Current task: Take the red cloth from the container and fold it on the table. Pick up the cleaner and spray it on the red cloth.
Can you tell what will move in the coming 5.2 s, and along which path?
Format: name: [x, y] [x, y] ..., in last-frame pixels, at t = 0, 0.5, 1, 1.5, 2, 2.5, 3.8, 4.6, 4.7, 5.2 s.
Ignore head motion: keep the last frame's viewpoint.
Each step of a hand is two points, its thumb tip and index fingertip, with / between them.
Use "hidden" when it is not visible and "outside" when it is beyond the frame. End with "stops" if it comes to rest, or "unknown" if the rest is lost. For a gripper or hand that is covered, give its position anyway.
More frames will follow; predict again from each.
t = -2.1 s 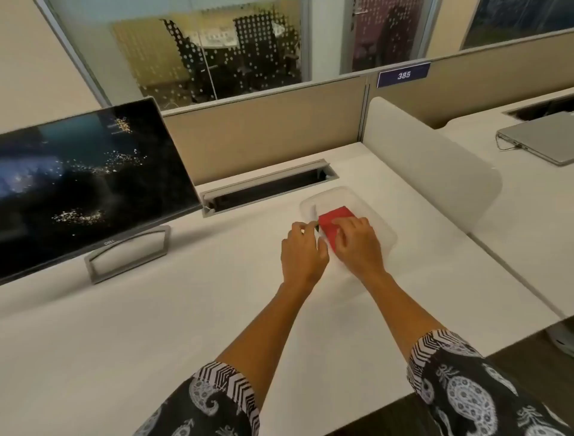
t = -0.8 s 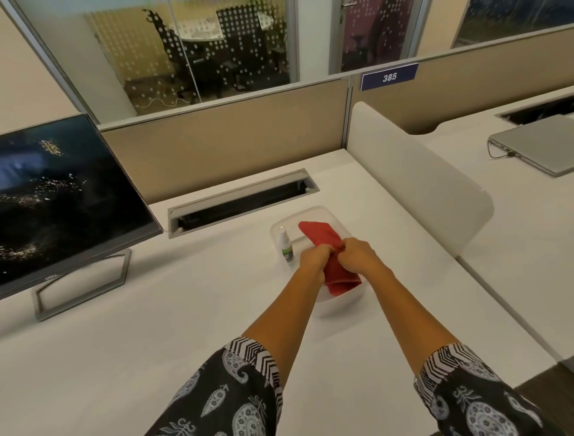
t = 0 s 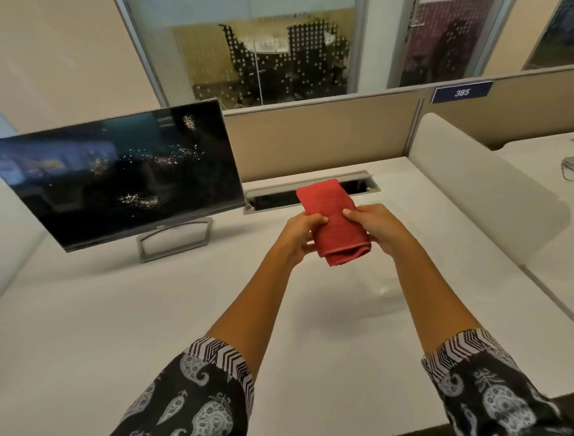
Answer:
red cloth: [333, 222] [272, 263] [276, 282] stops
small white spray bottle with green label: [350, 230] [350, 230] [350, 230] [350, 230] [350, 230] [351, 229] [305, 215] [301, 228] [309, 227] [347, 239]
small clear bottle cap: [351, 219] [351, 219] [351, 219] [351, 219] [351, 219] [351, 220] [297, 190] [273, 203] [282, 218] [334, 278]
left hand: [326, 221]/[322, 214] [265, 262]/[259, 257] [269, 293]/[260, 271] [272, 270]/[257, 258] [328, 231]/[324, 224] [353, 215]/[346, 209] [298, 190]/[305, 188] [276, 198]/[275, 200] [288, 217]/[287, 216] [339, 279]/[338, 272]
right hand: [340, 210]/[342, 213] [281, 253]/[284, 255] [288, 274]/[296, 278] [309, 243]/[315, 239] [358, 231]/[362, 224] [347, 235]/[353, 224] [296, 218]/[301, 210] [287, 234]/[298, 226] [295, 234]/[307, 225] [335, 241]/[346, 233]

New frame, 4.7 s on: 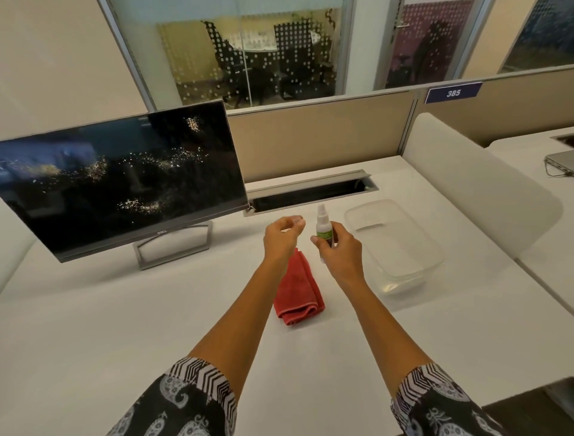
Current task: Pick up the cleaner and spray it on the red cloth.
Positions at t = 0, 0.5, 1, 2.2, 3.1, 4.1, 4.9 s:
small white spray bottle with green label: [324, 228] [361, 238] [372, 246] [331, 260] [269, 265] [294, 268] [321, 266]
small clear bottle cap: [297, 220] [348, 278] [359, 298] hidden [362, 303] stops
left hand: [303, 219]/[300, 218] [353, 279]/[351, 272] [363, 299]/[361, 291] [323, 240]/[318, 235] [267, 238]/[265, 236] [279, 304]/[258, 263] [274, 309]/[257, 271]
right hand: [312, 235]/[322, 226] [350, 242]/[360, 233] [362, 249]/[370, 239] [321, 266]/[323, 256] [259, 264]/[271, 237] [287, 273]/[285, 254] [310, 252]/[323, 236]

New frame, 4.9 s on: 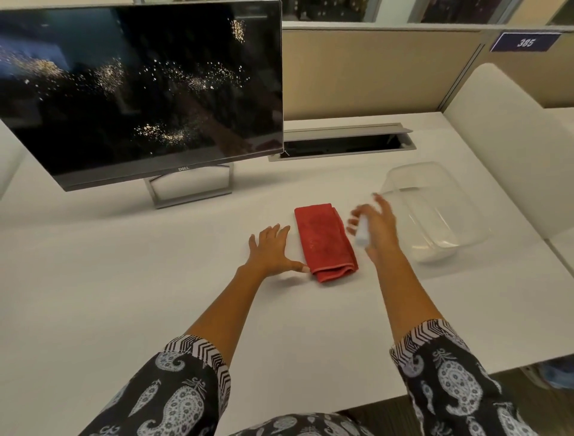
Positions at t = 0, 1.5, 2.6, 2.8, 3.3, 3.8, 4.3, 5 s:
small white spray bottle with green label: [363, 228] [337, 234] [348, 240] [342, 234] [330, 221] [333, 224] [346, 235] [348, 244]
right hand: [356, 213]/[369, 197] [329, 241]/[330, 214] [338, 245]/[343, 213] [334, 233]/[337, 209] [327, 231]/[326, 209] [330, 233]/[328, 210] [349, 246]/[345, 226] [346, 256]/[340, 230]

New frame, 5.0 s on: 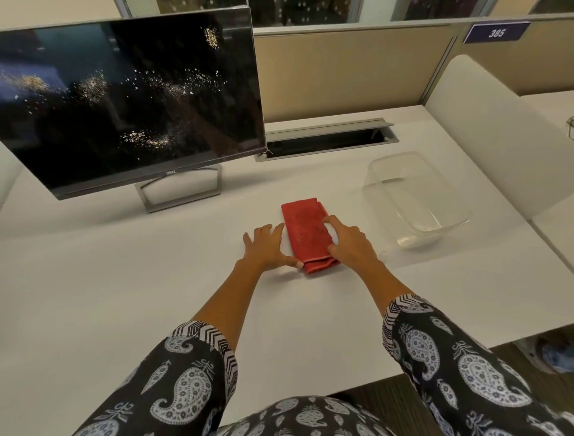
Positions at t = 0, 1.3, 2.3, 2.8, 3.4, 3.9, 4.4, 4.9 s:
red cloth: [309, 236] [309, 236] [309, 236] [309, 236] [309, 236] [309, 236] [307, 238] [294, 227]
small white spray bottle with green label: [332, 234] hidden [335, 212] [364, 214] [369, 214] [370, 225] stops
left hand: [304, 263]/[281, 223] [303, 263]/[277, 225] [306, 259]/[279, 224] [310, 255]/[283, 223] [316, 257]/[286, 224] [318, 255]/[286, 219] [312, 256]/[288, 225] [288, 249]/[264, 223]
right hand: [331, 246]/[324, 221] [334, 217]/[324, 200] [337, 220]/[332, 195] [354, 218]/[377, 181] [354, 213]/[380, 179] [329, 183]/[331, 166] [309, 229]/[328, 219] [292, 216]/[292, 215]

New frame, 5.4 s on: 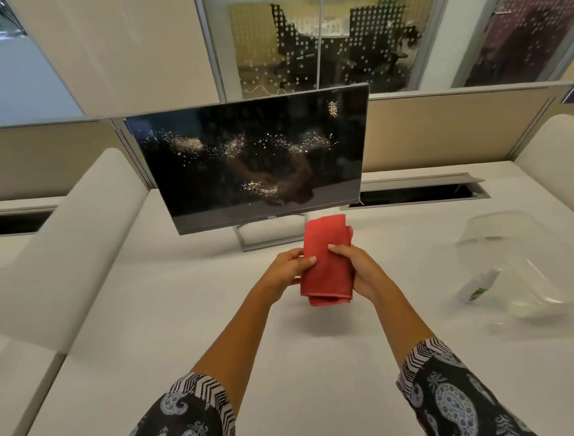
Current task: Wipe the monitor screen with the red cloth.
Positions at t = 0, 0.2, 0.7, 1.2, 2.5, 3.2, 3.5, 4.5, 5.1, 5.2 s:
red cloth: [326, 260] [309, 254] [314, 225] [378, 180] [330, 129] [333, 128] [305, 158] [333, 161] [311, 163] [332, 155]
left hand: [316, 257]/[315, 253] [299, 250]/[300, 243] [300, 215]/[302, 207] [279, 117]/[278, 94] [271, 104]/[270, 88] [270, 107]/[271, 88] [258, 115]/[267, 85] [241, 124]/[245, 91] stops
right hand: [325, 246]/[323, 245] [306, 240]/[307, 241] [319, 211]/[318, 212] [372, 169]/[405, 167] [314, 122]/[332, 103] [314, 121]/[334, 101] [284, 161]/[293, 136] [319, 155]/[339, 137] [289, 167]/[300, 142] [317, 149]/[336, 128]

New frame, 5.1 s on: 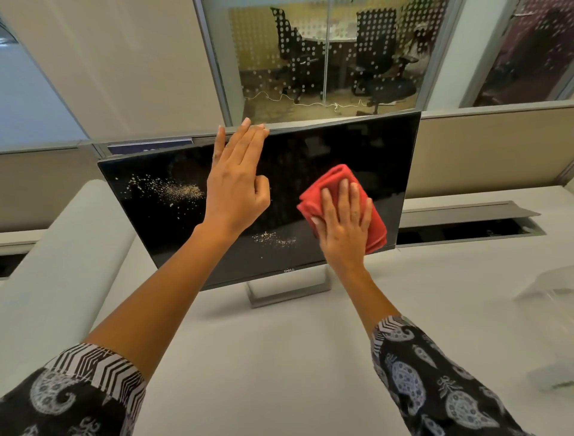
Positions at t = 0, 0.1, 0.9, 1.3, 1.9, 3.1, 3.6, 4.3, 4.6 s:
red cloth: [343, 209] [370, 199] [376, 171] [324, 208] [321, 198] [372, 206] [397, 151] [388, 149] [392, 180]
left hand: [255, 170]/[262, 126] [256, 170]/[263, 126] [254, 171]/[262, 125] [259, 172]/[263, 127] [262, 170]/[262, 126] [281, 160]/[267, 127] stops
right hand: [313, 212]/[330, 184] [350, 192]/[376, 166] [353, 155]/[382, 132] [295, 215]/[303, 186] [291, 205]/[302, 174] [353, 194]/[378, 173] [381, 124]/[385, 107] [377, 110]/[386, 103] [401, 158]/[428, 150]

